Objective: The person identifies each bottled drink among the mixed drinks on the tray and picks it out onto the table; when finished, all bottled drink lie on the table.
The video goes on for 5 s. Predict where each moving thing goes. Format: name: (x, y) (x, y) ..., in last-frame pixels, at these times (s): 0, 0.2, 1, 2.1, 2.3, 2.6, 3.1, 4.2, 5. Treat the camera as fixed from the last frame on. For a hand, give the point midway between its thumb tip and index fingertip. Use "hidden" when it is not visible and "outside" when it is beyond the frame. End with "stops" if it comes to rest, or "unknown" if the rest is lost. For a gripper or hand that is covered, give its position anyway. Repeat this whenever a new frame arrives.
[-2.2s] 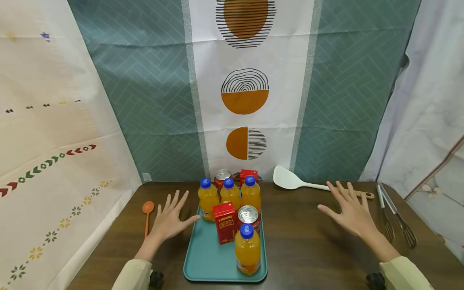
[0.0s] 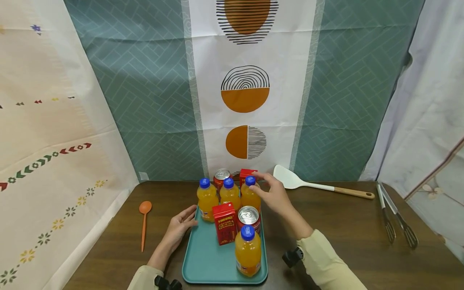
orange drink bottle with blue cap: (251, 197) (251, 197) (251, 197) (251, 196) (250, 194) (251, 191) (256, 186) (294, 187) (331, 193)
right hand: (249, 181) (248, 181) (246, 182) (247, 181) (247, 178) (248, 174) (255, 165) (298, 163) (338, 171)

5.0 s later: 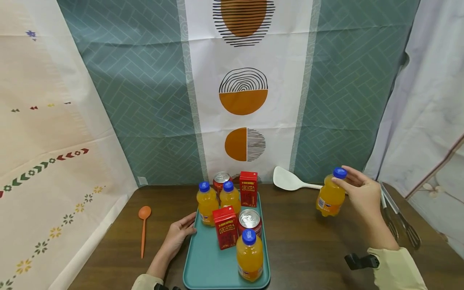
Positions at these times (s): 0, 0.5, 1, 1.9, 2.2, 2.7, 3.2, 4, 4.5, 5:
orange drink bottle with blue cap: (331, 194) (345, 195) (354, 195) (360, 198) stops
right hand: (338, 171) (350, 173) (359, 174) (368, 176) (365, 176) (368, 166) (337, 162) (277, 167) (247, 173) (231, 183)

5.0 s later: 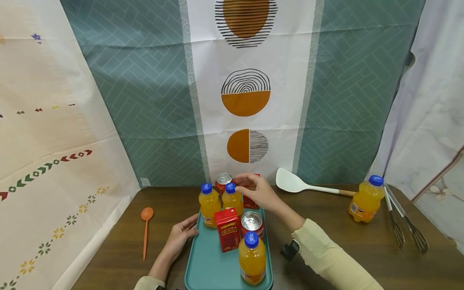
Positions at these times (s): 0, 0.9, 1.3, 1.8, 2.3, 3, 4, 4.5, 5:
orange drink bottle with blue cap: (232, 201) (232, 201) (233, 200) (233, 200) (236, 195) (244, 181) (289, 188) (307, 196) (325, 197)
right hand: (234, 184) (226, 190) (226, 190) (227, 189) (233, 178) (242, 158) (289, 161) (308, 173) (329, 175)

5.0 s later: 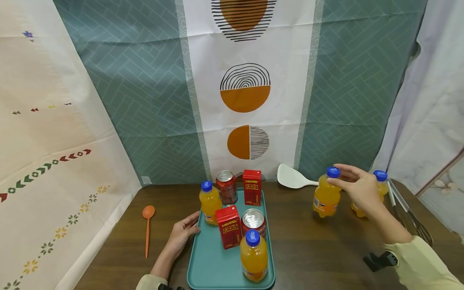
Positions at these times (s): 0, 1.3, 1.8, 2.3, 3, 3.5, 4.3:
orange drink bottle with blue cap: (327, 194) (339, 196) stops
right hand: (331, 172) (347, 175) (347, 176) (347, 173) (339, 160) (310, 173) (262, 214)

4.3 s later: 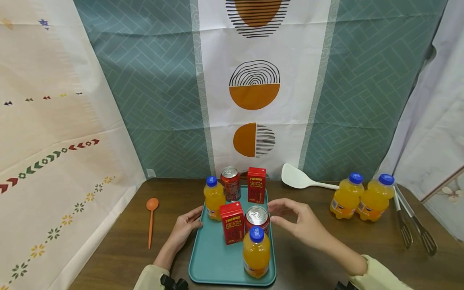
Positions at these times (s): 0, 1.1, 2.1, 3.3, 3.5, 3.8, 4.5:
orange drink bottle with blue cap: (257, 253) (257, 253) (256, 253) (259, 252) (261, 249) (271, 240) (315, 227)
right hand: (267, 212) (254, 232) (249, 236) (252, 234) (255, 230) (268, 221) (318, 205)

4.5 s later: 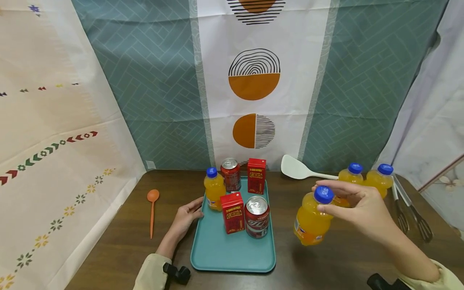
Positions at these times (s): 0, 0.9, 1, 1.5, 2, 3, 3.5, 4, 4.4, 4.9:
orange drink bottle with blue cap: (314, 217) (373, 210) (378, 210) (385, 209) stops
right hand: (318, 196) (380, 184) (385, 184) (393, 181) (394, 185) (391, 187) (396, 183) (397, 162) (357, 155) (294, 159)

